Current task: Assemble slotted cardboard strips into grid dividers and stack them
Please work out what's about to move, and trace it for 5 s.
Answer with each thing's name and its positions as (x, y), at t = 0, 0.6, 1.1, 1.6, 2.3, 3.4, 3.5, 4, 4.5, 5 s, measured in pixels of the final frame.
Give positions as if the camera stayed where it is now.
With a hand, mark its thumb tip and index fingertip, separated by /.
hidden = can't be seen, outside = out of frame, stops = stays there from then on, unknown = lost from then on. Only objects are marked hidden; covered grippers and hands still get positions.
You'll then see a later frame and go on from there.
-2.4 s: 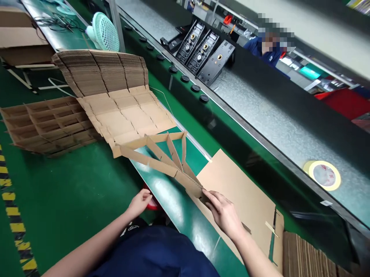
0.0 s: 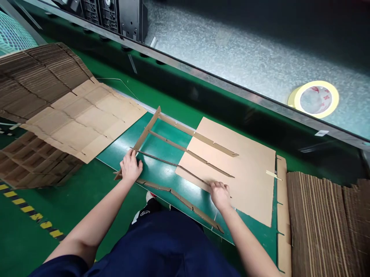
cardboard grid divider: (176, 163) (176, 162) (149, 154) (158, 154) (171, 158) stops
slotted cardboard strip: hidden (115, 131) (113, 125) (253, 205) (250, 186) (235, 182) (235, 182) (234, 183) (231, 182) (230, 183)
left hand: (140, 160)/(134, 150) (112, 144)/(108, 137) (106, 145)/(97, 134) (159, 188)/(163, 185) (207, 222)/(218, 226) (220, 195)/(223, 195) (219, 194)/(222, 195) (225, 188)/(226, 186) (222, 170)/(226, 172) (228, 169)/(230, 167)
right hand: (212, 186)/(209, 183) (183, 199)/(185, 194) (125, 171)/(132, 162) (222, 215)/(222, 217) (235, 206)/(234, 209) (228, 200)/(228, 202) stops

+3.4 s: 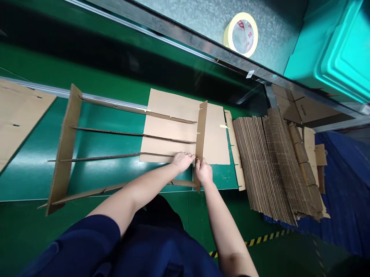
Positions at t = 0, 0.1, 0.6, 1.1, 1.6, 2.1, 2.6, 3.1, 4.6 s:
left hand: (191, 160)/(194, 158) (190, 159)/(193, 158) (194, 151)/(194, 149) (187, 138)/(191, 138) (192, 134)/(193, 132) (184, 118)/(189, 117) (193, 135)/(192, 133) (188, 136)/(199, 130) (197, 127)/(199, 124)

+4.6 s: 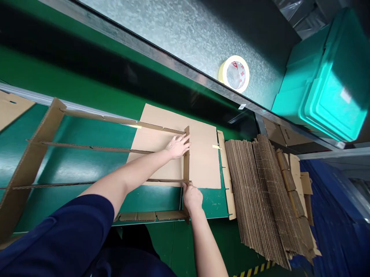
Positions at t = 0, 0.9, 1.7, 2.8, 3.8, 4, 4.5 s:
cardboard grid divider: (109, 167) (110, 166) (112, 165) (119, 169) (120, 175) (123, 173) (124, 178)
left hand: (188, 149)/(191, 145) (181, 156)/(192, 144) (184, 149)/(191, 137) (165, 136)/(164, 126) (62, 152)/(63, 141) (62, 156)/(64, 147) (54, 167)/(51, 150)
right hand: (185, 184)/(188, 188) (183, 184)/(187, 190) (184, 162)/(184, 163) (182, 166)/(187, 160) (185, 161)/(196, 154) (183, 161)/(193, 154) (183, 176)/(191, 165)

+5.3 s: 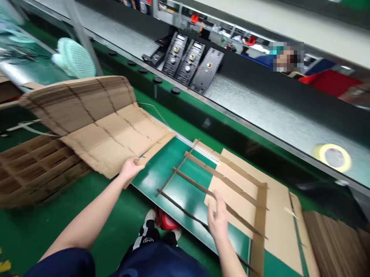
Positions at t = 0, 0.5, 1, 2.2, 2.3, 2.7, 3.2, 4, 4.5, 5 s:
cardboard grid divider: (215, 194) (214, 186) (210, 183) (207, 185) (206, 184) (206, 184) hidden hidden (209, 185) (207, 185)
slotted cardboard strip: (150, 154) (242, 195) (260, 209) (245, 204) (245, 203) (243, 204) (242, 205) (240, 206) stops
left hand: (142, 166)/(138, 160) (215, 224)/(216, 208) (222, 222)/(222, 205) stops
right hand: (208, 202)/(210, 191) (231, 219)/(227, 218) (254, 231)/(250, 233) (241, 220)/(239, 222) (240, 219)/(239, 222) (239, 218)/(238, 221) (247, 199)/(251, 196) (244, 192)/(244, 188) (244, 194)/(244, 190) (240, 192)/(246, 188)

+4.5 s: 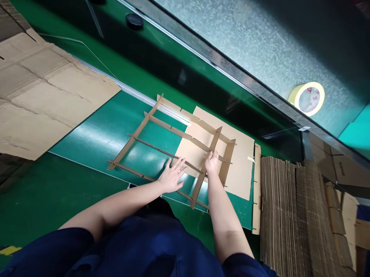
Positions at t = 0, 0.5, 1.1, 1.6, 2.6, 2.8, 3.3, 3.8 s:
cardboard grid divider: (175, 148) (174, 149) (175, 150) (179, 155) (161, 148) (165, 149) stops
slotted cardboard strip: (207, 165) (206, 163) (205, 162) (199, 164) (196, 159) stops
slotted cardboard strip: hidden hidden hidden (72, 110) (194, 153) (193, 155) (188, 151) (186, 150)
left hand: (184, 182)/(188, 168) (184, 183)/(188, 168) (169, 164)/(172, 155) (76, 129)/(63, 117) (159, 169)/(162, 154) (160, 170)/(162, 155) stops
right hand: (213, 153)/(214, 149) (208, 152)/(216, 146) (199, 162)/(205, 154) (193, 167)/(201, 159) (187, 160)/(186, 164) (190, 162)/(189, 168) (186, 157)/(187, 161) (185, 155)/(188, 160)

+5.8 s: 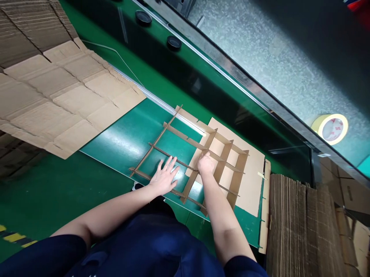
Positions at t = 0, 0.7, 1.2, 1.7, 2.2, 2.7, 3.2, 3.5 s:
slotted cardboard strip: (198, 164) (195, 164) (188, 157) stops
slotted cardboard strip: hidden (103, 115) (169, 126) (191, 148) (182, 151) (181, 152) (180, 152) (181, 155)
left hand: (178, 180)/(179, 167) (101, 128)/(97, 121) (144, 158)/(141, 143) (159, 164)/(162, 150) stops
right hand: (202, 154)/(206, 154) (196, 162)/(201, 155) (156, 163)/(160, 152) (187, 158)/(186, 160) (181, 162)/(181, 163) (179, 156)/(180, 158) (184, 143)/(190, 144) (187, 145)/(191, 145)

